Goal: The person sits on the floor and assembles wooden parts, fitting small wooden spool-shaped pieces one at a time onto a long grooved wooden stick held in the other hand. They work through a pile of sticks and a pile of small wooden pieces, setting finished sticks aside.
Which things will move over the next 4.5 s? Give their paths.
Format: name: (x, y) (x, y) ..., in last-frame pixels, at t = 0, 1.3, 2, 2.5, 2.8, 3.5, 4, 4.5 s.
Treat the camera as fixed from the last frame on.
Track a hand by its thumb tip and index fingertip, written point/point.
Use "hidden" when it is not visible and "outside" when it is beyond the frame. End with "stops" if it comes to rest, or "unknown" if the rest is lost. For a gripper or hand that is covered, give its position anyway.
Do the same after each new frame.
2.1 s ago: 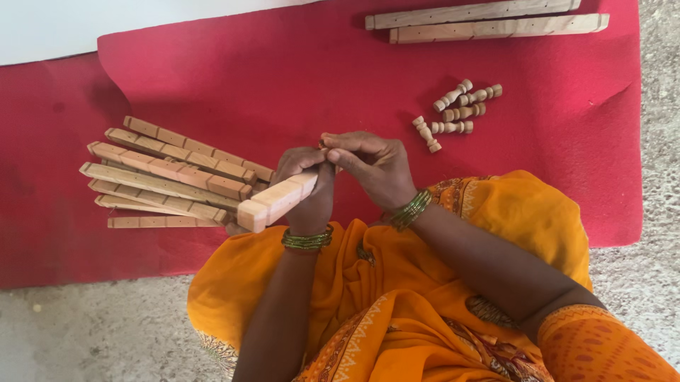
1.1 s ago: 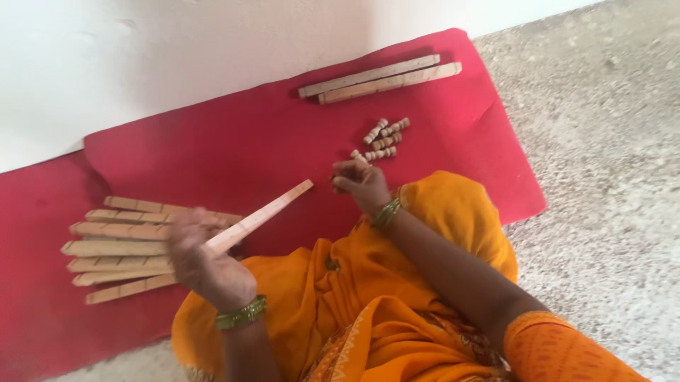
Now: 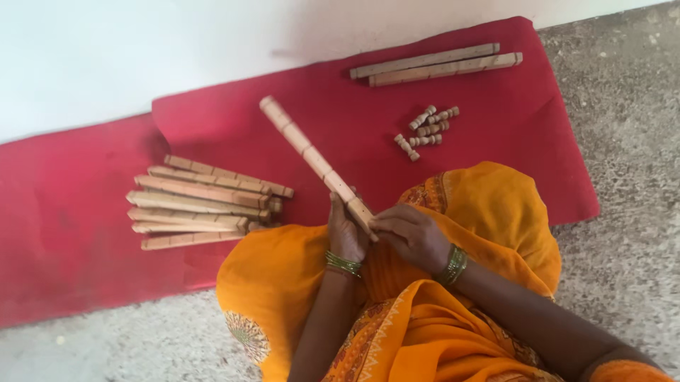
pale grooved wooden stick: (320, 168) (366, 152) (351, 144) (393, 141) (393, 140) (343, 154) (356, 153) (390, 147)
left hand: (331, 195)/(352, 192) (359, 210)/(372, 187) (353, 200)/(352, 175) (376, 207)/(376, 183) (376, 207)/(376, 182) (355, 199)/(359, 184) (352, 201)/(361, 179) (374, 207)/(381, 185)
right hand: (377, 232)/(373, 224) (367, 187)/(360, 187) (386, 248)/(371, 243) (393, 106)/(385, 106) (394, 69)/(390, 72) (381, 226)/(375, 223) (375, 220)/(368, 224) (387, 78)/(388, 82)

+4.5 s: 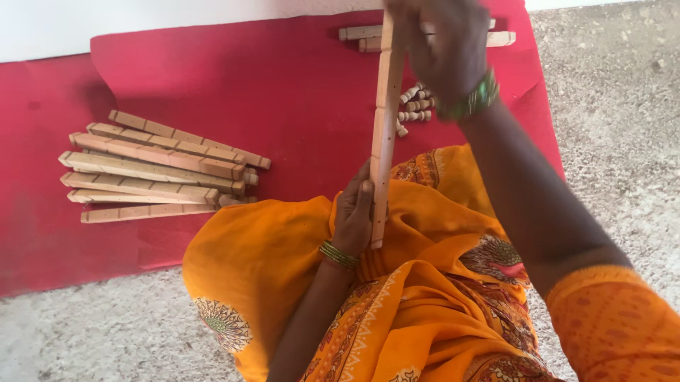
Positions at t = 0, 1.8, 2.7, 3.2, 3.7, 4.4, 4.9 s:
pale grooved wooden stick: (387, 117) (344, 103) (354, 108) (316, 112) (124, 150) (168, 168) (145, 171)
left hand: (366, 181)/(373, 158) (341, 177)/(339, 148) (344, 174)/(346, 148) (319, 170)/(318, 143) (165, 142)/(146, 147) (188, 157)/(163, 159) (228, 93)/(195, 85)
right hand: (401, 33)/(400, 39) (364, 201)/(348, 204) (390, 47)/(391, 56) (360, 212)/(349, 215) (394, 125)/(391, 119) (399, 115)/(396, 106) (400, 74)/(399, 49)

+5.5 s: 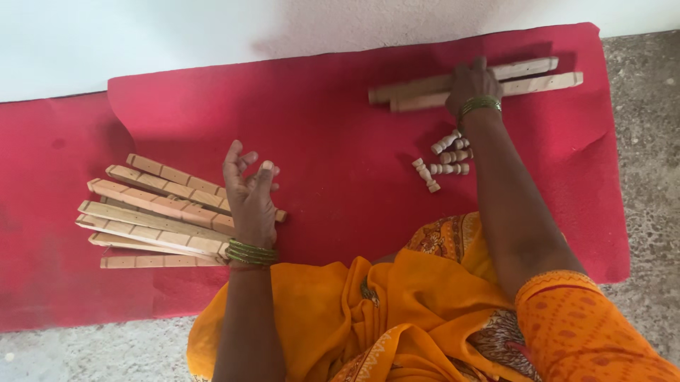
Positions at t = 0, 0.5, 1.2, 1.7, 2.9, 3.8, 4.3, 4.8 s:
grooved wooden stick with drilled holes: (463, 81) (462, 109) (465, 121) (384, 179) (273, 257) (243, 278) (265, 268) (246, 280)
pinkish grooved wooden stick: (487, 92) (488, 115) (491, 130) stops
small dark piece of sandpaper: hidden hidden hidden hidden (359, 181) (285, 226) (361, 181) (280, 228)
left hand: (268, 163)/(238, 143) (279, 168)/(251, 143) (299, 177)/(278, 147) (342, 215)/(330, 165) (179, 268)/(227, 223) (215, 242)/(195, 194) (233, 237)/(193, 187) (216, 243)/(202, 196)
right hand: (458, 92)/(460, 72) (441, 120)/(441, 109) (384, 161)/(384, 150) (335, 203)/(332, 189) (366, 186)/(363, 172) (292, 221)/(282, 217) (363, 181)/(360, 175) (287, 224)/(279, 219)

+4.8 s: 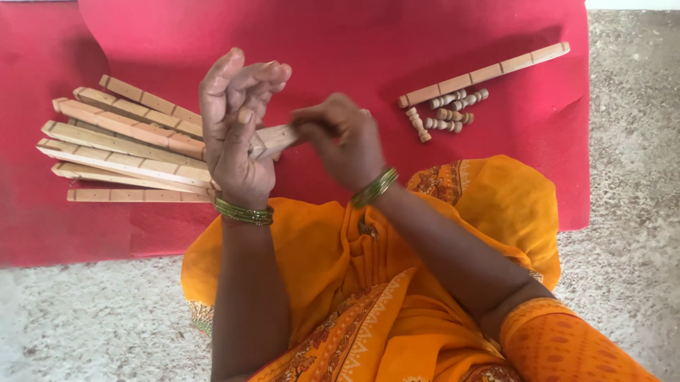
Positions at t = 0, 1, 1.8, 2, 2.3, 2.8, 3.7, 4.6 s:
grooved wooden stick with drilled holes: (285, 137) (294, 128) (295, 118) (289, 122) (294, 118) (291, 107) (278, 100) (284, 82)
small dark piece of sandpaper: (296, 126) (260, 137) (370, 108) (339, 109) (265, 128) (363, 105) (316, 100) hidden
left hand: (246, 110)/(234, 59) (226, 111)/(250, 81) (231, 99)/(235, 68) (223, 101)/(218, 65) (217, 98)/(216, 67) (225, 86)/(229, 63) (198, 102)/(234, 73) (263, 75)/(243, 51)
right hand: (302, 124)/(296, 116) (277, 143)/(270, 134) (373, 107)/(371, 101) (341, 103)/(337, 97) (278, 131)/(274, 120) (366, 105)/(365, 99) (321, 98)/(316, 91) (374, 162)/(358, 122)

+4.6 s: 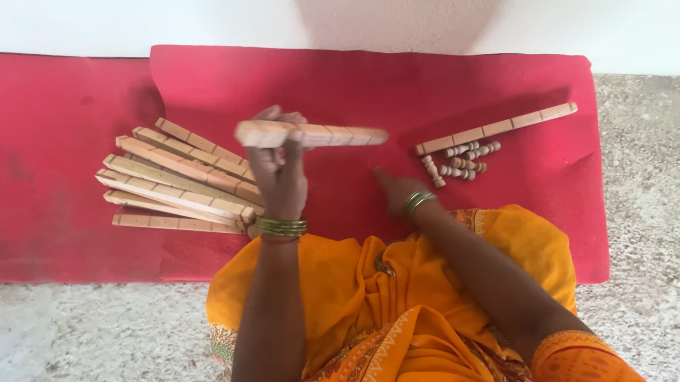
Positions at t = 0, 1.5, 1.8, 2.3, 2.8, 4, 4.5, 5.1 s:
grooved wooden stick with drilled holes: (313, 136) (381, 221) (379, 246) (379, 196) (379, 179) (382, 184) (382, 186) (383, 176)
small dark piece of sandpaper: hidden (444, 190) (449, 207) (401, 255) (383, 216) (386, 193) (390, 225) (394, 203)
left hand: (296, 130)/(281, 109) (387, 258)/(388, 235) (372, 261)/(385, 268) (366, 213)/(387, 227) (373, 209)/(392, 211) (376, 217)/(392, 221) (375, 221)/(390, 217) (392, 214)/(382, 202)
right hand: (390, 207)/(376, 169) (446, 174)/(444, 164) (453, 197)/(454, 188) (401, 254)/(396, 244) (387, 219)/(381, 218) (384, 191)/(383, 191) (391, 234)/(388, 230) (397, 203)/(393, 200)

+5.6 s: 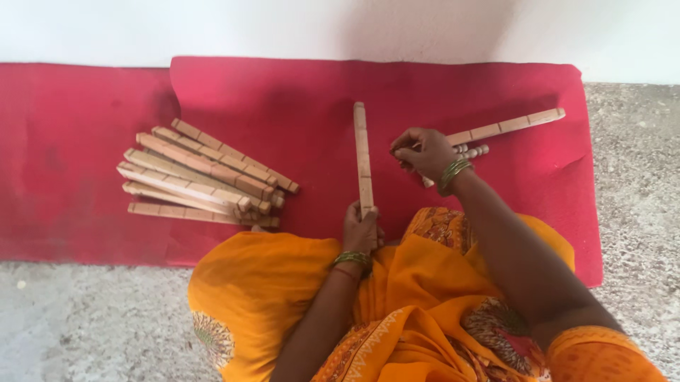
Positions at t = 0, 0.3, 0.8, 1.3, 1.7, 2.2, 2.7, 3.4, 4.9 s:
grooved wooden stick with drilled holes: (363, 170) (373, 167) (382, 165) (402, 166) (407, 164) (338, 150) (365, 145) (368, 153) (420, 167)
small dark piece of sandpaper: (396, 154) (372, 171) (382, 162) (419, 125) (433, 114) (399, 146) (367, 177) (370, 182) (467, 95)
left hand: (375, 206)/(369, 200) (362, 204)/(375, 214) (362, 202)/(379, 215) (376, 204)/(387, 218) (377, 205)/(390, 219) (338, 190)/(353, 193) (354, 194)/(366, 186) (356, 194)/(369, 192) (388, 216)/(397, 203)
right hand: (396, 153)/(395, 152) (374, 171)/(370, 167) (379, 161)/(378, 163) (420, 120)/(418, 121) (436, 109)/(433, 110) (354, 231)/(351, 231) (370, 175)/(366, 172) (367, 185)/(367, 185) (470, 91)/(470, 92)

